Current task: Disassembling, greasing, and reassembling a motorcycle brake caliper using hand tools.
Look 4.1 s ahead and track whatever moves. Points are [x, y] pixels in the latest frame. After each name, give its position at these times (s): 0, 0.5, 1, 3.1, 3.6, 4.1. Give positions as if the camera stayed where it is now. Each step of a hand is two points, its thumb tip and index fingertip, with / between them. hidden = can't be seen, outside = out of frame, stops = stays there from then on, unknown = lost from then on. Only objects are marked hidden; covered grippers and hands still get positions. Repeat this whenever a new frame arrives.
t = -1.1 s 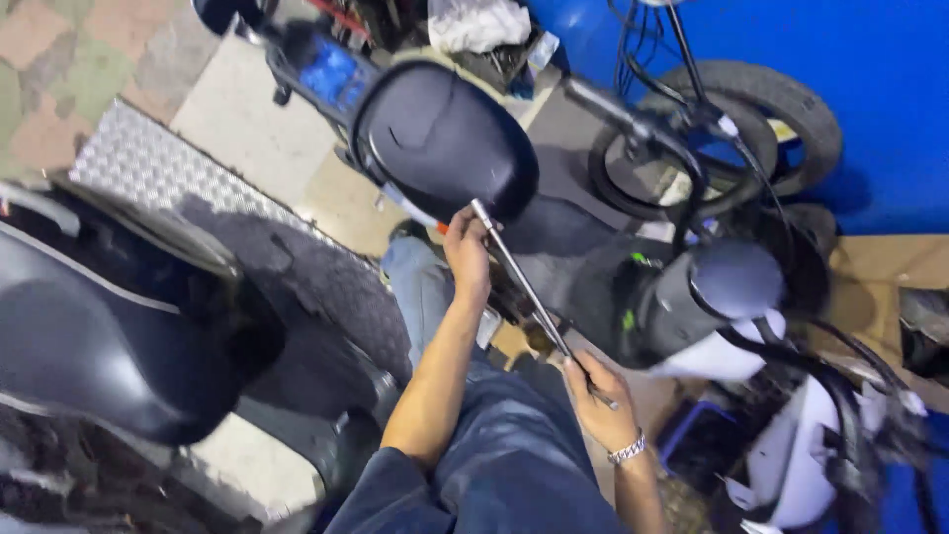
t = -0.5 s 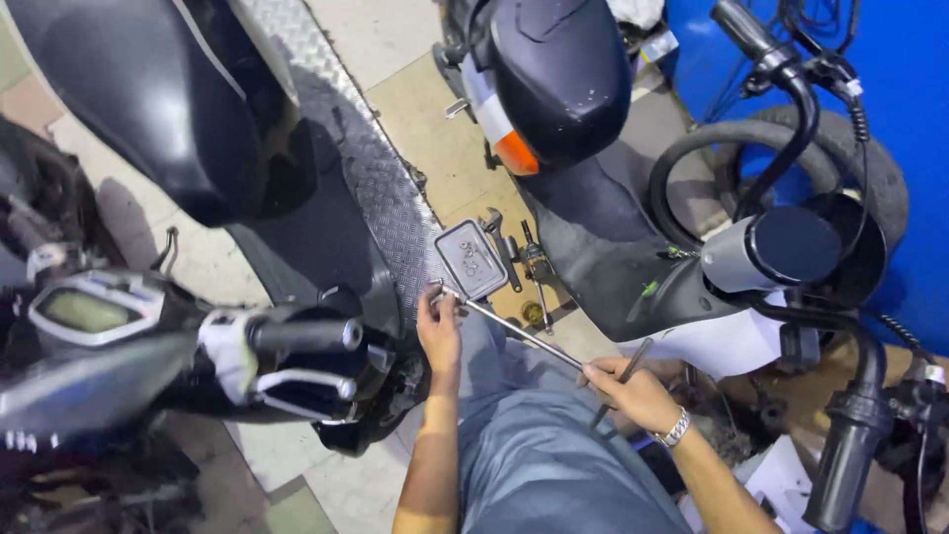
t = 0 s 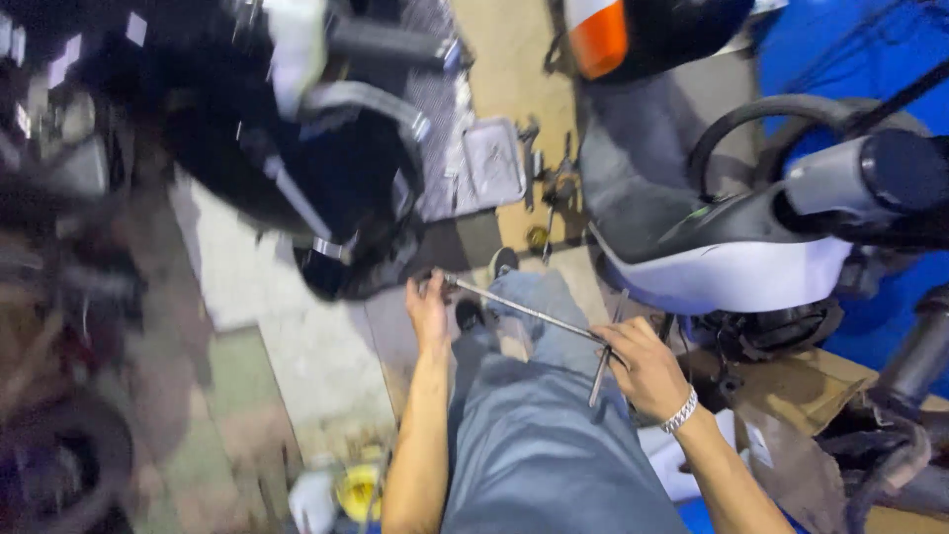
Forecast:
T-handle socket wrench: [531, 311] [485, 317] [447, 292] [439, 293] stops
left hand: [440, 267]/[431, 266] [478, 305]/[483, 310] [435, 277]/[437, 280] [431, 284]/[436, 284] [426, 281]/[431, 283] [425, 278]/[431, 281]
right hand: [610, 350]/[593, 327] [529, 351]/[525, 338] [480, 325]/[473, 309] [475, 325]/[477, 324] [477, 319]/[473, 335] [474, 321]/[479, 335]

